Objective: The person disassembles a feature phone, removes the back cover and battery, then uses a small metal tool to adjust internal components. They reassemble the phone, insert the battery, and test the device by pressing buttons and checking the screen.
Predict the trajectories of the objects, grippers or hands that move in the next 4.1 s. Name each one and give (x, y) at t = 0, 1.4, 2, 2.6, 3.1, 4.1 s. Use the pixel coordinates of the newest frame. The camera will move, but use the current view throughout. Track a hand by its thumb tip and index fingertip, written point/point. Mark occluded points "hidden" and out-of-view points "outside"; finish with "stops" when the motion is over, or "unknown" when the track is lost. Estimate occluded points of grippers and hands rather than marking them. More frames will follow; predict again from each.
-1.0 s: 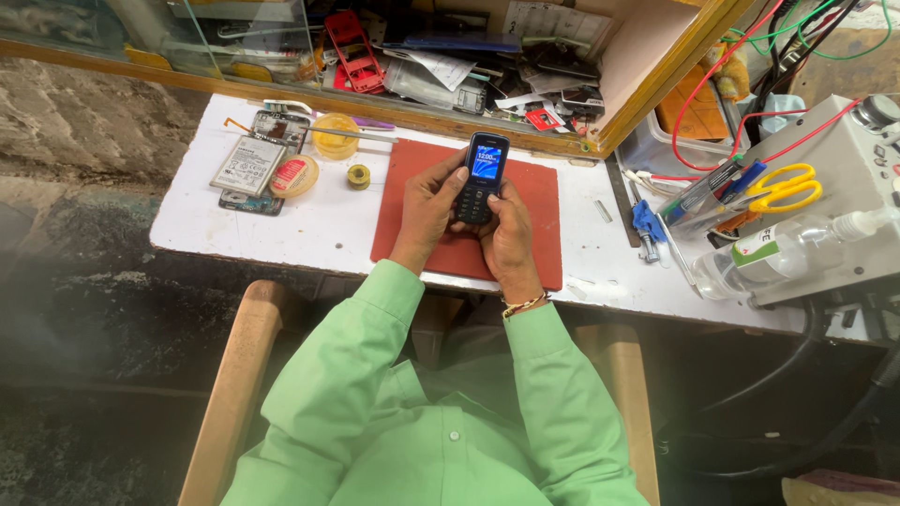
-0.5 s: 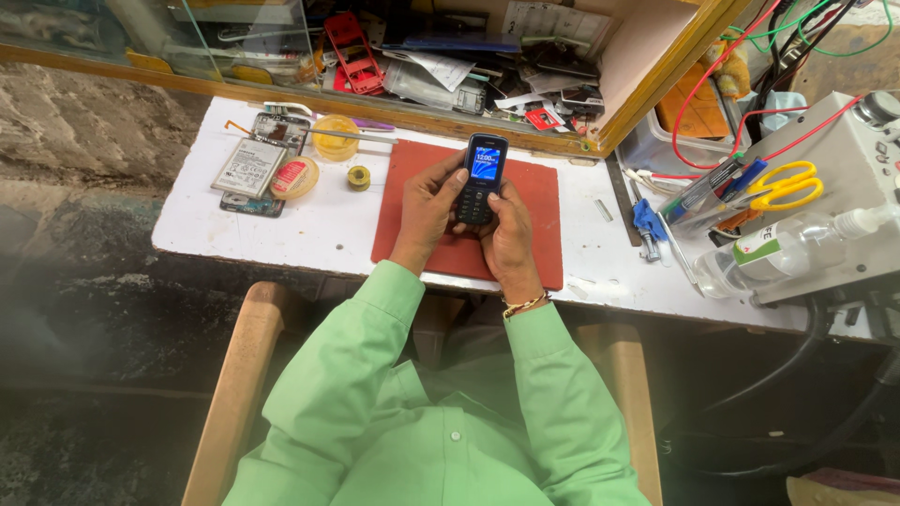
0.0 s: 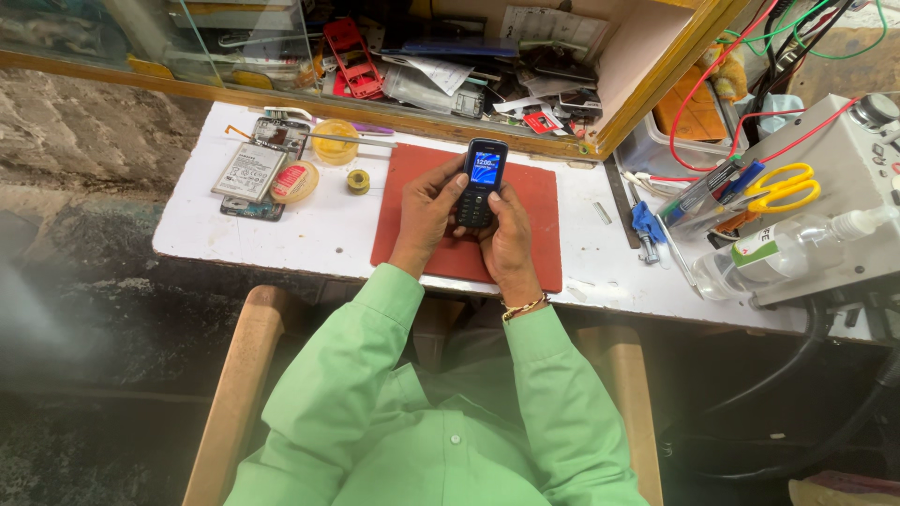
left hand: (463, 177)/(468, 156) (469, 185)/(434, 138) (460, 184)/(418, 147) (386, 359)/(376, 359) unknown

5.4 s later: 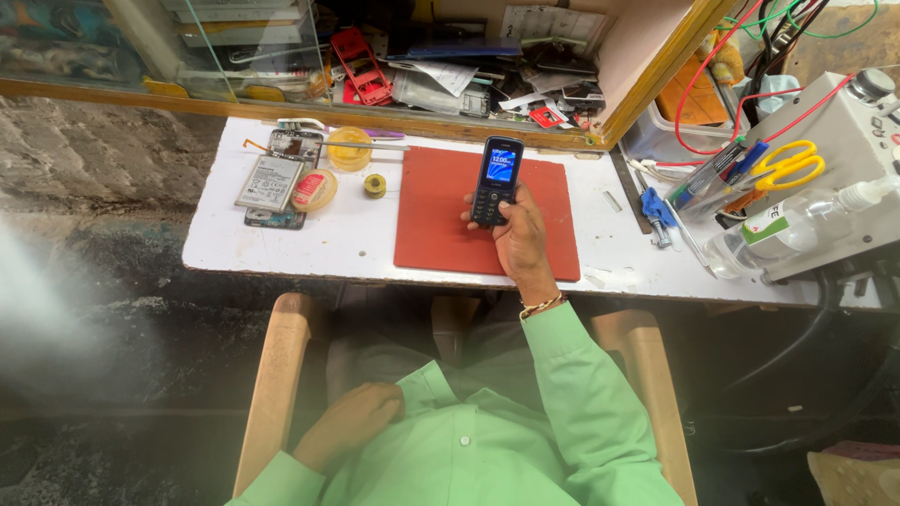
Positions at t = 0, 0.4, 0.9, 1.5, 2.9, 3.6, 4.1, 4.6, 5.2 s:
black feature phone: (496, 181) (496, 181) (504, 179) (524, 175) (338, 306) (357, 330) (372, 269) (410, 195) (144, 203)
small red card: (546, 117) (546, 117) (546, 117) (546, 117) (546, 117) (543, 116) (504, 144) (434, 165) (486, 199)
left hand: (390, 404)/(393, 409) (394, 384)/(381, 418) (394, 392)/(393, 405) (395, 389)/(383, 417) (322, 289)/(329, 280) (340, 311)/(357, 305) (384, 251)/(370, 237) (441, 176)/(409, 164) (94, 174)/(106, 170)
right hand: (505, 204)/(492, 184) (504, 204)/(492, 185) (519, 191)/(500, 179) (542, 192)/(520, 174) (481, 178)/(477, 171) (546, 126)/(552, 111) (525, 143)/(532, 131) (460, 189)/(457, 165) (493, 198)/(494, 181)

